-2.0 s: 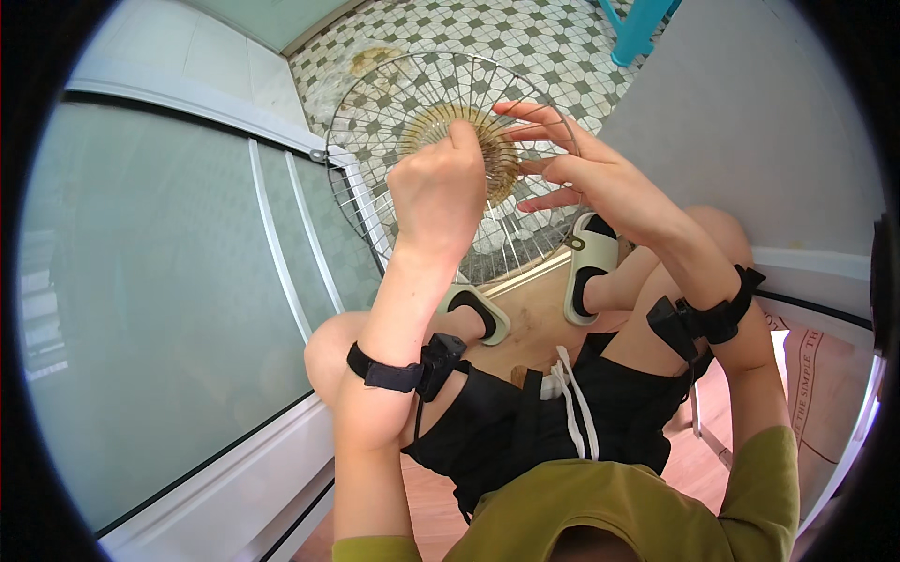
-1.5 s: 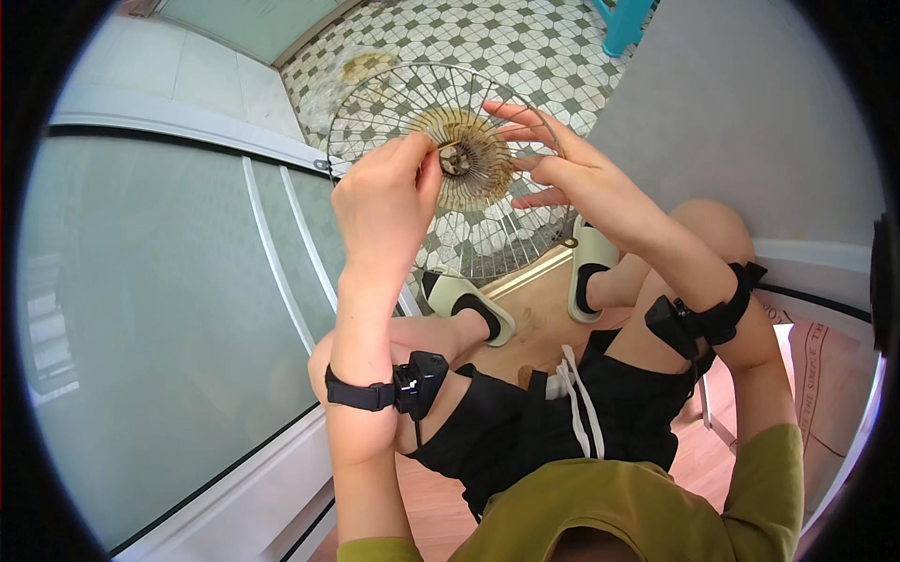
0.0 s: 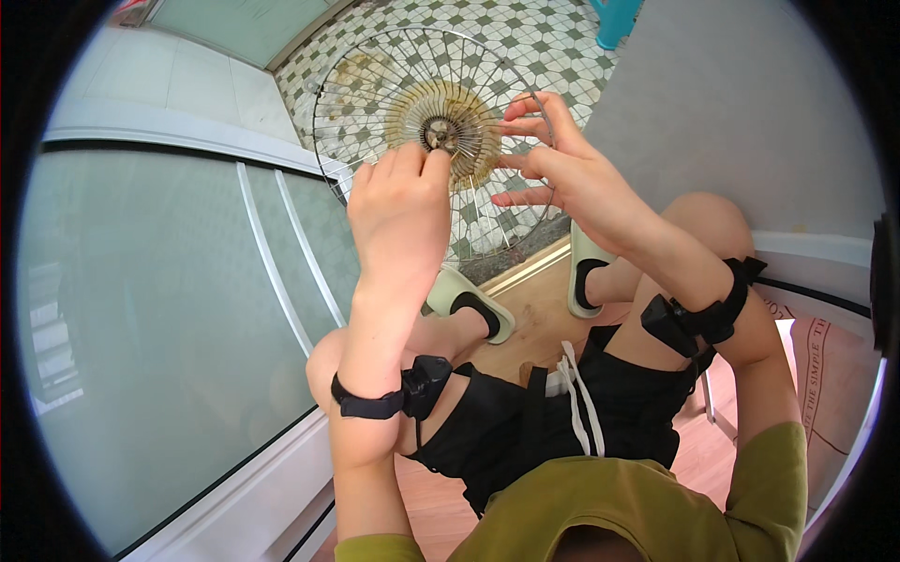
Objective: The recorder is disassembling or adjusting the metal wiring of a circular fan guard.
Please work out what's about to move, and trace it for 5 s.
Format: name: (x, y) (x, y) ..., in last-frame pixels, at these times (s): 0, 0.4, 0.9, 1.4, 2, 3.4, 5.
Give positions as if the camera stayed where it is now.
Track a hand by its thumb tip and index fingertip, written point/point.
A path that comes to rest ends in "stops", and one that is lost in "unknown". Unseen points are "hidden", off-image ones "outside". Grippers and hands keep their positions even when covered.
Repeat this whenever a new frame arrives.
round wire fan guard: (439, 133) (442, 124) (441, 119) (427, 125) (437, 137) (457, 155) (487, 159)
thin wooden toothpick: (440, 143) hidden hidden hidden hidden hidden (441, 165)
left hand: (431, 181)/(435, 179) (439, 180)/(443, 176) (415, 164)/(416, 166) (455, 173)/(453, 171) (428, 169)/(431, 164) (438, 166)/(443, 161) (388, 144)/(394, 138)
right hand: (523, 158)/(504, 110) (528, 158)/(509, 104) (531, 146)/(514, 97) (532, 153)/(510, 99) (538, 131)/(509, 89) (541, 131)/(512, 103) (535, 87)/(528, 82)

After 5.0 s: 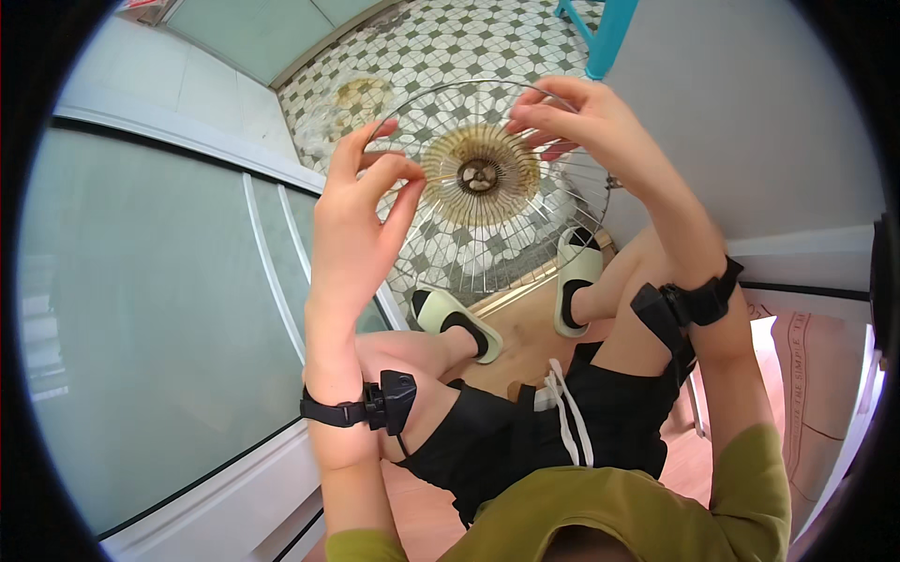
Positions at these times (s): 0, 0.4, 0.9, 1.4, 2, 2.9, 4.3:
round wire fan guard: (478, 176) (412, 49) (495, 69) (518, 73) hidden hidden (480, 185)
thin wooden toothpick: (437, 180) (330, 126) (395, 129) (409, 134) (407, 136) (404, 138) hidden
left hand: (391, 159)/(397, 153) (329, 141)/(341, 137) (382, 145)/(394, 142) (392, 151)/(393, 149) (406, 162)/(396, 149) (389, 158)/(383, 152) (411, 186)/(407, 191)
right hand: (522, 113)/(516, 109) outside (574, 34)/(481, 49) (621, 45)/(511, 49) unknown

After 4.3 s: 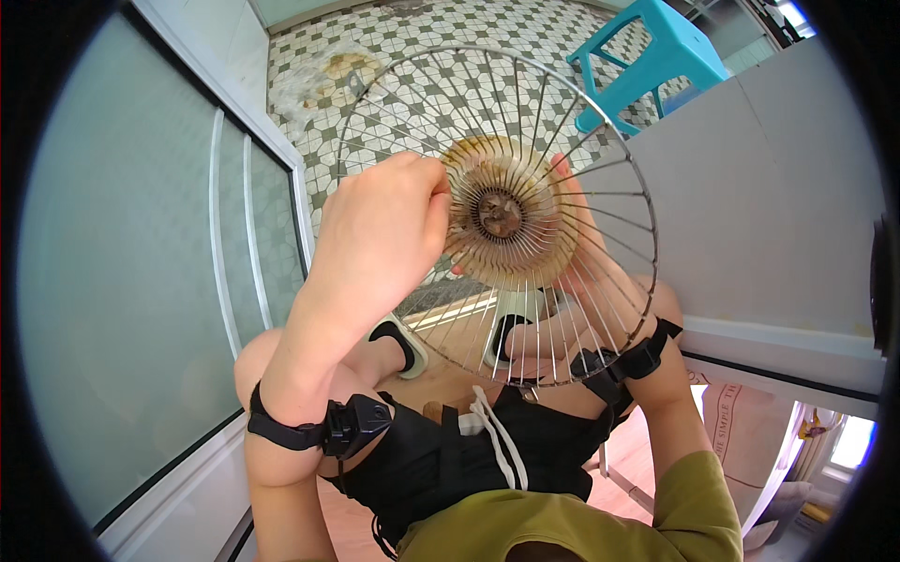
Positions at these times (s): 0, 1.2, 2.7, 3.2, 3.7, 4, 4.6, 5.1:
round wire fan guard: (498, 214) (528, 189) (523, 177) (496, 192) (502, 212) (493, 206) (504, 197) (489, 207)
thin wooden toothpick: hidden (531, 185) (516, 175) hidden hidden hidden hidden hidden
left hand: (435, 193)/(428, 195) (489, 216)/(501, 205) (479, 208)/(496, 191) (478, 212)/(481, 210) (490, 214)/(494, 211) (481, 194)/(473, 194) (470, 212)/(471, 206) (470, 214)/(470, 208)
right hand: (561, 142)/(464, 164) (593, 136)/(503, 131) (594, 142)/(506, 128) (583, 172)/(492, 154) (548, 159)/(485, 174) (573, 173)/(487, 172) (558, 143)/(488, 149) (557, 172)/(481, 171)

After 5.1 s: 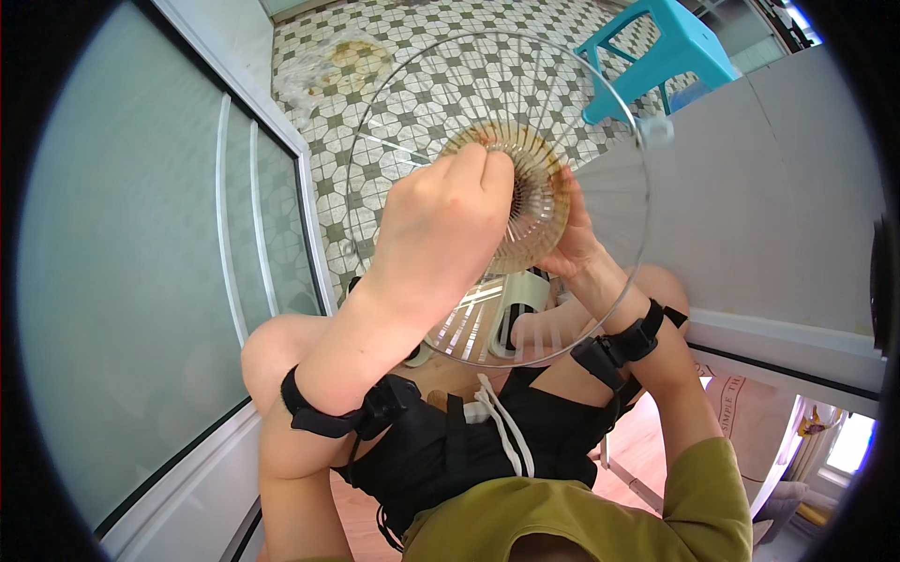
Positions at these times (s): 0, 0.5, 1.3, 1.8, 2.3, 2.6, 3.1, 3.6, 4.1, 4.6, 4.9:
round wire fan guard: (502, 192) (526, 201) (501, 187) (518, 164) (516, 168) (502, 180) (503, 165) (500, 167) (477, 188) (492, 176) (481, 181)
thin wooden toothpick: hidden hidden hidden (510, 154) (499, 159) (497, 156) (495, 151) hidden hidden hidden (472, 177)
left hand: (485, 199)/(487, 192) (512, 203)/(512, 202) (490, 198)/(495, 190) (478, 195)/(479, 192) (463, 188)/(469, 177) (476, 191)/(481, 186) (463, 177)/(462, 175) (477, 184)/(481, 178) (446, 191)/(443, 186) (484, 189)/(489, 183) (445, 188)/(443, 178)
right hand: (570, 160)/(495, 157) (570, 141)/(506, 128) (554, 171)/(482, 143) (561, 129)/(488, 145) (559, 136)/(508, 137) (557, 139)/(495, 143) (557, 137)/(481, 140) (562, 135)/(493, 128) (533, 152)/(465, 158) (544, 142)/(484, 141) (535, 145)/(465, 152)

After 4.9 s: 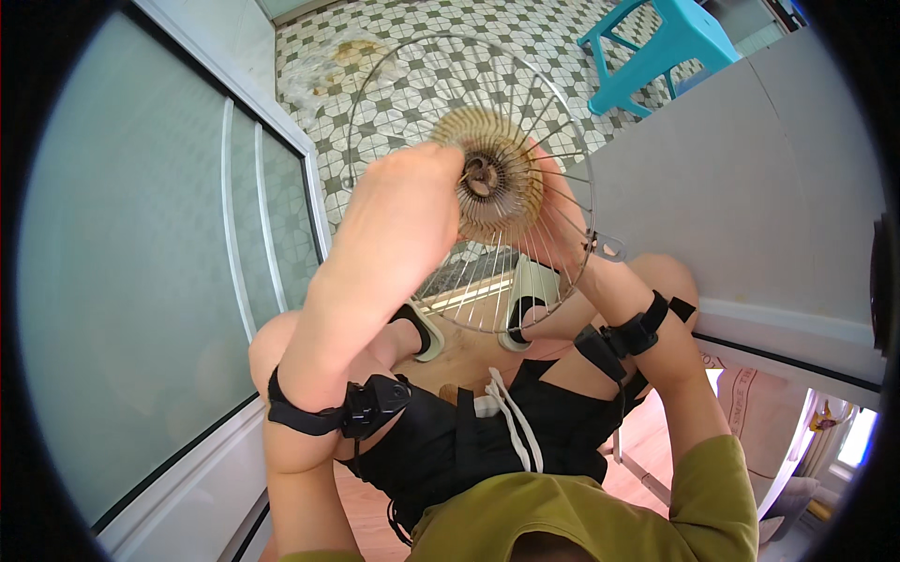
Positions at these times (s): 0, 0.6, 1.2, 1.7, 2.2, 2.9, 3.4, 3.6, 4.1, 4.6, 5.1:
round wire fan guard: (481, 173) (501, 160) (487, 170) (494, 167) (471, 171) (506, 159) (500, 179) (510, 165) (511, 169) (503, 187) (536, 149)
thin wooden toothpick: (470, 169) (488, 148) hidden hidden hidden hidden hidden (502, 157) (507, 157) (512, 158) (517, 158)
left hand: (443, 181)/(441, 171) (455, 173)/(462, 163) (477, 188)/(482, 179) (466, 178)/(463, 166) (465, 173)/(469, 165) (487, 179)/(501, 165) (472, 181)/(470, 176) (470, 179)/(466, 176) (483, 178)/(488, 170) (481, 177)/(471, 176) (488, 171)/(483, 172)
right hand: (533, 134)/(465, 145) (547, 131)/(479, 130) (547, 141)/(483, 140) (539, 136)/(472, 139) (518, 140)/(463, 140) (581, 145)/(495, 137) (560, 146)/(491, 125) (568, 128)/(503, 122) (584, 143)/(515, 130) (564, 186)/(505, 112) (615, 138)/(538, 113)

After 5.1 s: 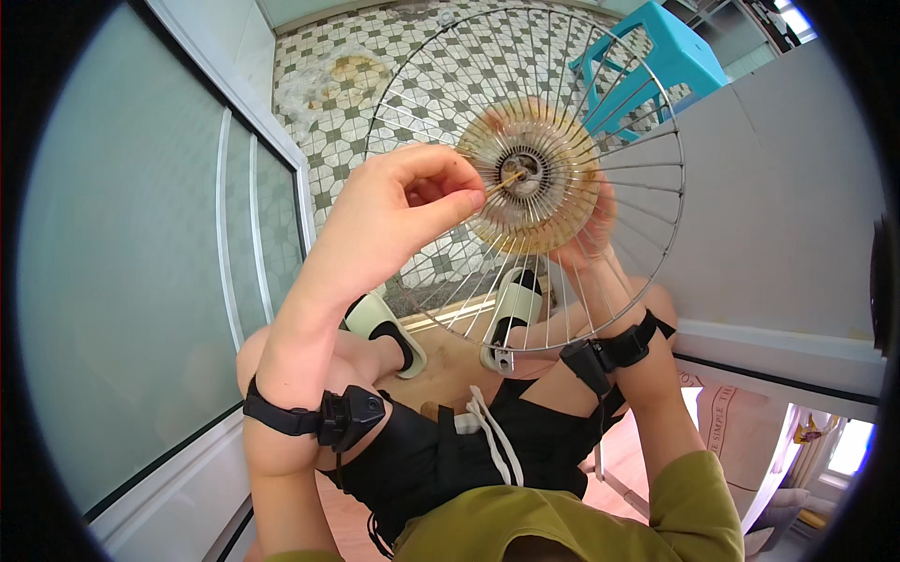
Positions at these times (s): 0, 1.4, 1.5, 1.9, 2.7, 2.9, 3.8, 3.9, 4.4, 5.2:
round wire fan guard: (522, 174) (510, 201) (509, 200) (500, 221) (491, 227) (482, 225) (474, 230) (463, 217) (480, 195) (478, 228)
thin wooden toothpick: (502, 184) (491, 163) (492, 160) hidden hidden hidden hidden hidden hidden hidden
left hand: (474, 196)/(470, 197) (461, 169)/(466, 158) (461, 168)/(466, 157) (475, 203)/(482, 187) (484, 196)/(491, 187) (482, 223)/(495, 207) (474, 209)/(485, 197) (477, 218)/(489, 206) (497, 211)/(498, 209) (479, 212)/(493, 198)
right hand: (598, 165)/(525, 139) (583, 157)/(515, 141) (581, 153)/(512, 140) (557, 159)/(496, 160) (539, 161)/(477, 172) (534, 162)/(479, 173) (514, 171)/(454, 186) (514, 167)/(460, 177) (543, 172)/(482, 148) (538, 172)/(467, 173)

